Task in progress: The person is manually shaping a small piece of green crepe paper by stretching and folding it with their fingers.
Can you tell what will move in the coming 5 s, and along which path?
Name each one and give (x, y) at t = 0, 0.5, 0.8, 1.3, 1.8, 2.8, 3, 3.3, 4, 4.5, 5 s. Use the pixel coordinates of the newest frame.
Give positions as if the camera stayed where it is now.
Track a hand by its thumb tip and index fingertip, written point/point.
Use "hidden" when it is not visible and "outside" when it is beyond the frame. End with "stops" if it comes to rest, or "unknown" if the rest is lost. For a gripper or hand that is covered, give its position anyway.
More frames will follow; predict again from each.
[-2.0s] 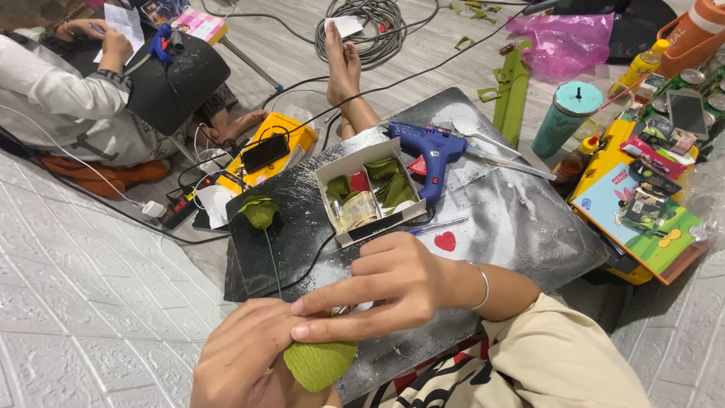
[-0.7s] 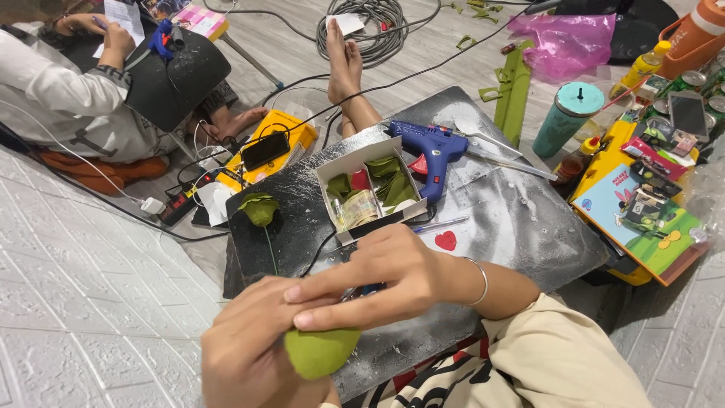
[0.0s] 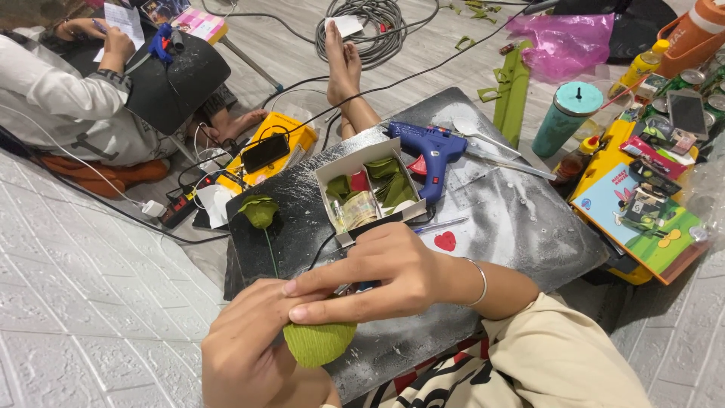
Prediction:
green crepe paper petal: (318, 341) (317, 340) (316, 339) (317, 338) (321, 342) (299, 367) (305, 366) (310, 369) (315, 353) (296, 354) (328, 342)
small blue-handled metal tool: (365, 286) (362, 285) (361, 285) (364, 284) (362, 289) hidden hidden hidden (372, 281) (376, 280) (379, 279)
left hand: (329, 338)/(328, 303) (327, 342)/(327, 301) (329, 337)/(326, 301) (329, 337)/(327, 304) (328, 334)/(329, 306) (321, 363)/(307, 327) (327, 362)/(310, 336) (328, 355)/(317, 333) (327, 364)/(328, 312) (314, 349)/(303, 320) (320, 356)/(333, 312)
right hand: (314, 302)/(296, 311) (313, 302)/(294, 310) (315, 302)/(294, 310) (314, 298)/(294, 307) (321, 299)/(300, 309) (310, 317)/(295, 317) (309, 319)/(291, 331) (311, 316)/(293, 334) (328, 299)/(312, 322) (317, 331)/(305, 312) (332, 298)/(317, 320)

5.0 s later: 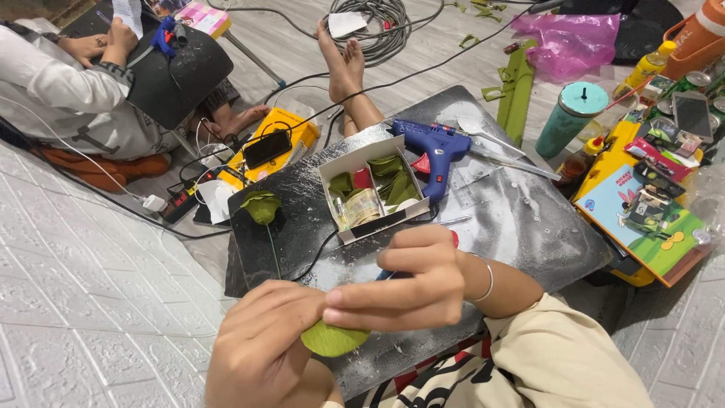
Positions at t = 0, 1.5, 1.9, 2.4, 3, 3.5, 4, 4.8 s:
green crepe paper petal: (333, 338) (352, 355) (297, 264) (362, 295) (367, 277) (371, 292) (369, 303) (366, 303)
small blue-handled metal tool: (385, 275) (386, 286) (397, 267) (410, 243) (426, 215) (416, 232) (406, 250) (393, 271)
left hand: (324, 352)/(338, 308) (347, 327)/(349, 315) (291, 294)/(295, 269) (339, 317)/(341, 293) (340, 301)/(349, 284) (348, 303)/(351, 280) (347, 311)/(355, 284) (343, 310)/(344, 291)
right hand: (337, 294)/(323, 315) (340, 311)/(329, 329) (389, 321)/(386, 299) (358, 289)/(326, 292) (372, 247)/(375, 240) (373, 285)/(341, 285) (357, 279)/(346, 285) (361, 287)/(337, 288)

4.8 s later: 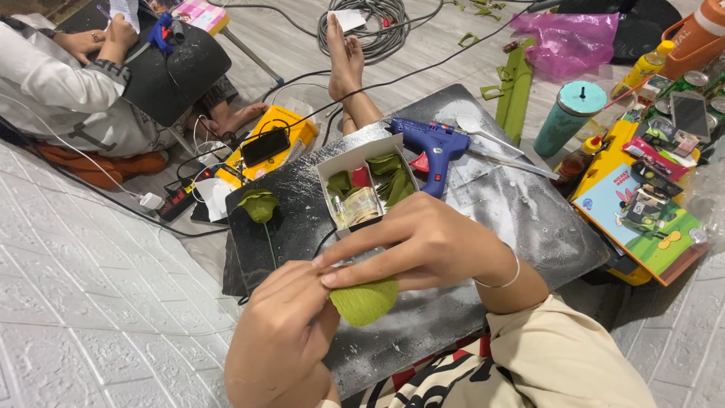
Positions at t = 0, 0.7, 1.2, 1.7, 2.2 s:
green crepe paper petal: (364, 300) (339, 274) (353, 300) (330, 279) (353, 312)
small blue-handled metal tool: (391, 269) (379, 288) hidden hidden hidden
left hand: (341, 308)/(342, 288) (320, 299)/(333, 264) (328, 307)/(331, 288) (328, 302)/(339, 278) (332, 318)/(333, 295)
right hand: (359, 285)/(335, 286) (370, 296)/(362, 271) (352, 283)/(324, 285) (346, 272)/(344, 267) (359, 293)/(331, 292)

